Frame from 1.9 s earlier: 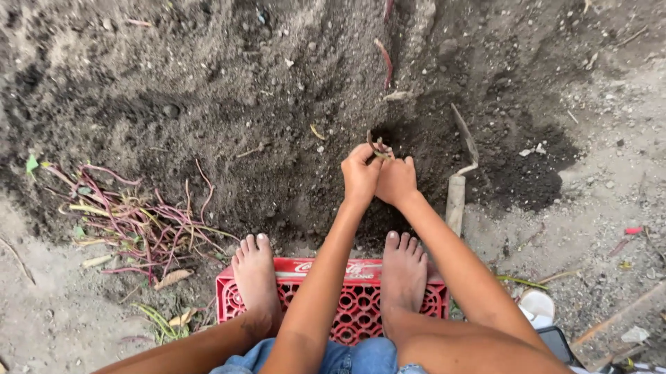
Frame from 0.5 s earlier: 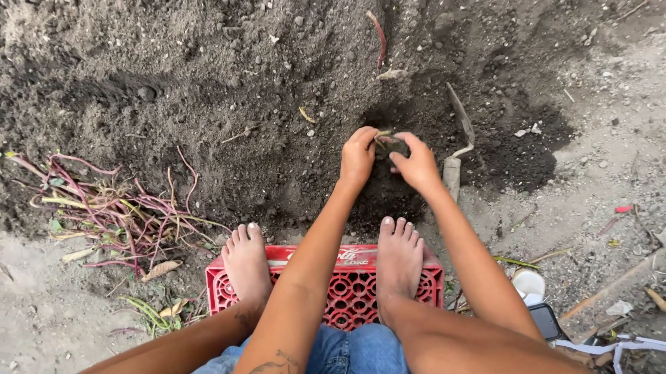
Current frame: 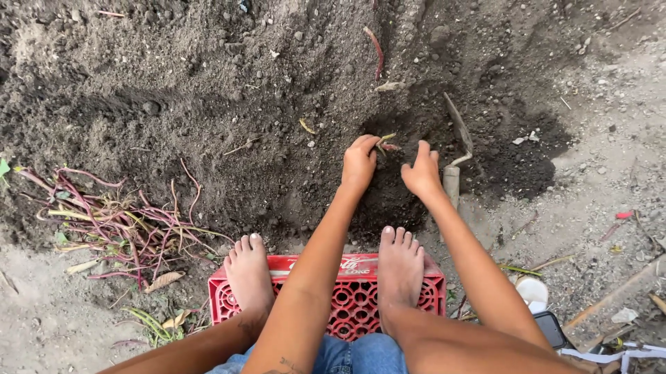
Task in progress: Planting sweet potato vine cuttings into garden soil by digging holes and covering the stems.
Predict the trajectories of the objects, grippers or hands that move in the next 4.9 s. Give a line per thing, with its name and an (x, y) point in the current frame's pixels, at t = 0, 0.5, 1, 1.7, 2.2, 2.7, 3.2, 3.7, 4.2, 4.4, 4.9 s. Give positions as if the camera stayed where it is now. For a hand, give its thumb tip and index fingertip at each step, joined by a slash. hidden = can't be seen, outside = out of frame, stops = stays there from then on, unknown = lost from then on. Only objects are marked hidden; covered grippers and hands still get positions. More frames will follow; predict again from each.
left hand: (373, 149)/(380, 138) (371, 149)/(376, 133) (377, 164)/(374, 143) (366, 163)/(369, 151) (369, 138)/(377, 114) (379, 158)/(383, 142) (373, 148)/(375, 139) (371, 149)/(373, 137) (371, 147)/(374, 134) (371, 151)/(376, 138) (376, 153)/(378, 124)
right hand: (408, 165)/(423, 143) (384, 163)/(385, 144) (394, 171)/(408, 154) (377, 180)/(393, 161) (414, 152)/(414, 140) (384, 157)/(383, 148) (396, 176)/(396, 176) (386, 143)/(387, 136) (384, 143)/(382, 140) (382, 146)/(379, 140) (393, 149)/(386, 140)

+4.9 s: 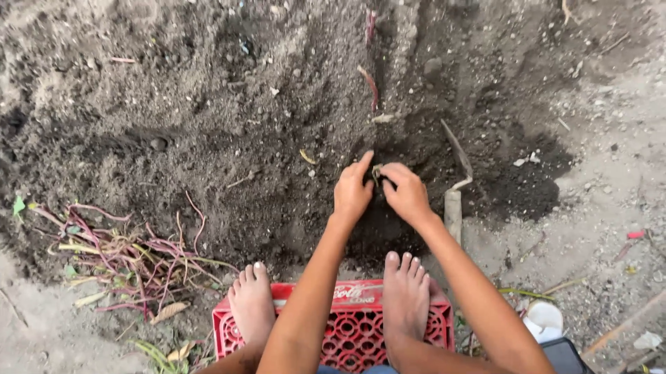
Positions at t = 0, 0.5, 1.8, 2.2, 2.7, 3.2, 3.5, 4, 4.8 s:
left hand: (369, 182)/(370, 153) (343, 144)/(344, 116) (369, 196)/(366, 162) (364, 182)/(365, 170) (363, 177)/(364, 177) (357, 183)/(358, 164) (369, 197)/(368, 174) (353, 176)/(356, 150) (365, 180)/(371, 172)
right hand: (385, 178)/(377, 170) (427, 107)/(414, 67) (387, 187)/(385, 162) (380, 187)/(379, 169) (383, 182)/(380, 178) (395, 185)/(393, 166) (379, 196)/(398, 174) (419, 174)/(406, 151) (383, 185)/(384, 179)

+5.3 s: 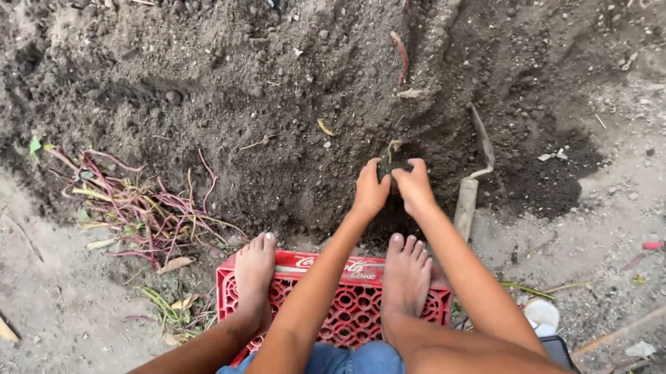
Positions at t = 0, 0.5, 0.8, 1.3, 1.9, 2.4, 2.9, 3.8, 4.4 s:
left hand: (387, 172)/(380, 158) (360, 214)/(332, 159) (371, 203)/(357, 173) (355, 150)/(365, 131) (358, 125)/(373, 103) (382, 122)/(383, 91) (376, 95)/(381, 48) (357, 65)/(371, 41) (374, 88)/(386, 71)
right hand: (396, 171)/(407, 161) (416, 205)/(452, 182) (391, 199)/(411, 178) (440, 162)/(462, 147) (466, 145)/(462, 116) (443, 124)/(440, 89) (451, 99)/(438, 58) outside outside

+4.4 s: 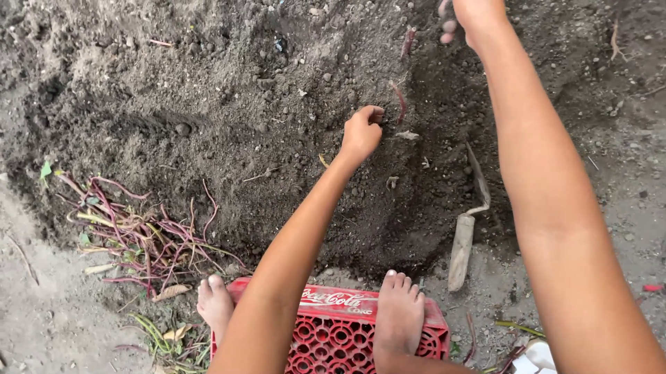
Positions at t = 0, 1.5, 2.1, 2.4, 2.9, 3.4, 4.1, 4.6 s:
metal trowel with wooden handle: (475, 210) (475, 210) (475, 210) (476, 201) (472, 195) (335, 171) (339, 184) (308, 167)
left hand: (371, 128)/(382, 113) (272, 41)/(287, 30) (344, 102)/(352, 113) (328, 119)/(327, 113) (310, 115)/(312, 103) (319, 108)/(325, 93) (292, 128)/(299, 116) (307, 115)/(309, 113)
right hand: outside (316, 16)/(321, 24) (343, 145)/(337, 167) (470, 209)/(475, 203) (449, 211)/(470, 216) (318, 201)/(329, 204) (310, 204)/(342, 203) (307, 178)/(315, 187)

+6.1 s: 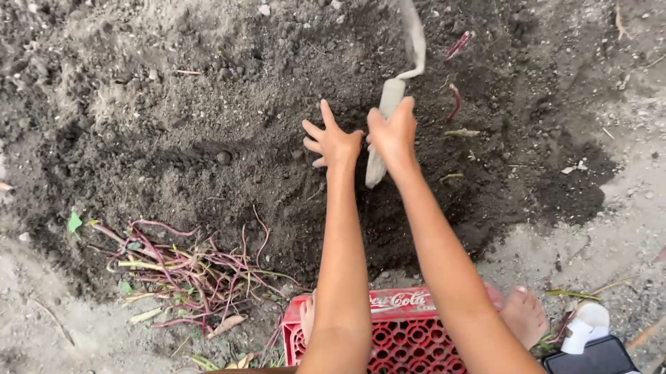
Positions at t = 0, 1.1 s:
metal trowel with wooden handle: (404, 76) (405, 186)
left hand: (355, 134)/(317, 107) (337, 158)/(327, 141)
right hand: (376, 111)/(404, 104) (391, 216)/(402, 212)

